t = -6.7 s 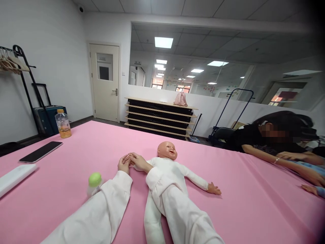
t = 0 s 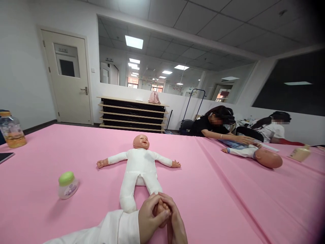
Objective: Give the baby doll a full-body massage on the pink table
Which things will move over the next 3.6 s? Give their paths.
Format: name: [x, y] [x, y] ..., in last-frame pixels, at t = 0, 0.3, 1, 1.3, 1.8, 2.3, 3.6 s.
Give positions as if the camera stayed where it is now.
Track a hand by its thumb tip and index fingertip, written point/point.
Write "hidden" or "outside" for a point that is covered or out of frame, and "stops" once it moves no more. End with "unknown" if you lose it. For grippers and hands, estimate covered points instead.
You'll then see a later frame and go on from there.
left hand: [169, 209]/[167, 209] [169, 214]/[171, 218] [165, 219]/[173, 228] [155, 208]/[163, 202] [129, 185]/[129, 173] stops
right hand: [169, 208]/[161, 199] [167, 215]/[162, 203] [165, 205]/[157, 207] [171, 208]/[165, 204] [152, 180]/[155, 168] [151, 183]/[149, 171] [151, 182]/[152, 169]

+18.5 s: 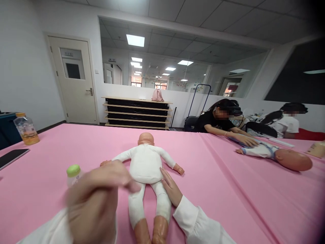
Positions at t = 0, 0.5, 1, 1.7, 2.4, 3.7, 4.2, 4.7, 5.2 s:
small lotion bottle with green cap: [74, 175] [74, 175] [74, 175] [74, 175] [77, 174] [110, 177] [114, 169] stops
left hand: [123, 180]/[139, 172] [138, 154]/[137, 147] [134, 156]/[136, 150] [132, 157]/[135, 151] [83, 171]/[67, 163] [113, 176]/[108, 164] unknown
right hand: [161, 178]/[160, 167] [156, 154]/[154, 147] [158, 159]/[156, 153] [160, 160]/[157, 152] [139, 158]/[132, 158] [139, 159]/[130, 161] unknown

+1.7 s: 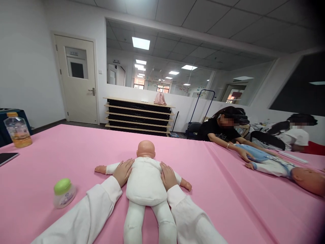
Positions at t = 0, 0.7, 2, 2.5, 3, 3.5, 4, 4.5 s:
small lotion bottle with green cap: [64, 193] [65, 190] [104, 195] [109, 185] stops
left hand: [131, 169]/[134, 161] [72, 186]/[54, 175] [108, 194]/[103, 179] unknown
right hand: [162, 174]/[159, 164] [140, 177]/[131, 176] [140, 176]/[129, 178] unknown

